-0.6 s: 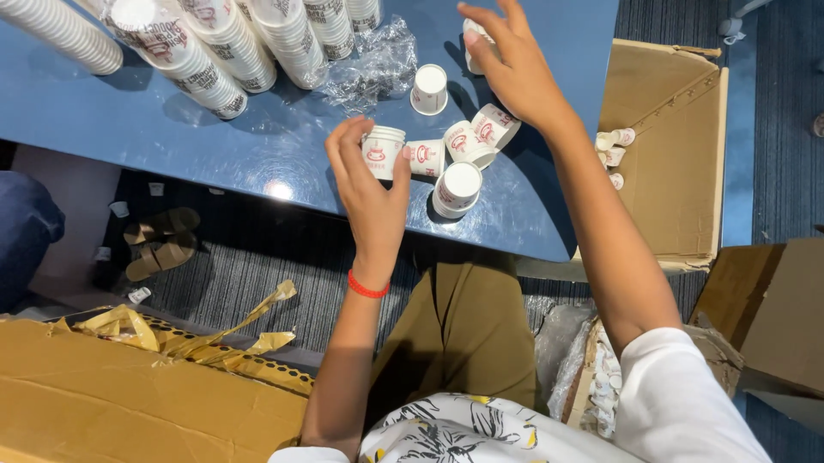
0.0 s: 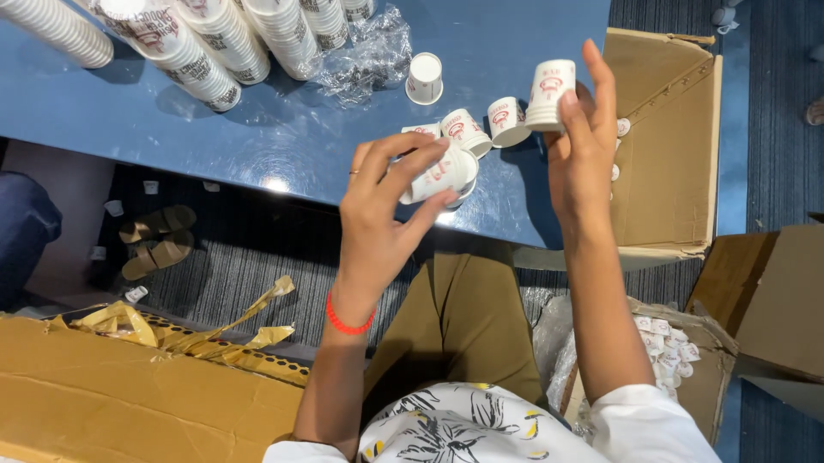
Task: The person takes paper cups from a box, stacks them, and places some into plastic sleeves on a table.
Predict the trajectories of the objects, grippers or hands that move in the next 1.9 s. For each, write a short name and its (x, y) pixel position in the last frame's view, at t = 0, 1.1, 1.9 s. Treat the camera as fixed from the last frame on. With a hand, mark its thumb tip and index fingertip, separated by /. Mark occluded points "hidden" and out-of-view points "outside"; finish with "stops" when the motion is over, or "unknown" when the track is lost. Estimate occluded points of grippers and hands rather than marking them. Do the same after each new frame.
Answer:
short stack of white paper cups with red print: (439, 174) (469, 190) hidden
short stack of white paper cups with red print: (550, 95) (477, 174) hidden
white paper cup with red print: (421, 135) (425, 123) (486, 175)
white paper cup with red print: (507, 121) (510, 128) (543, 152)
left hand: (453, 197)/(440, 143) (409, 159)/(431, 109) (509, 190)/(498, 134)
right hand: (559, 99)/(587, 51) (516, 141)/(513, 114) (594, 148)/(557, 101)

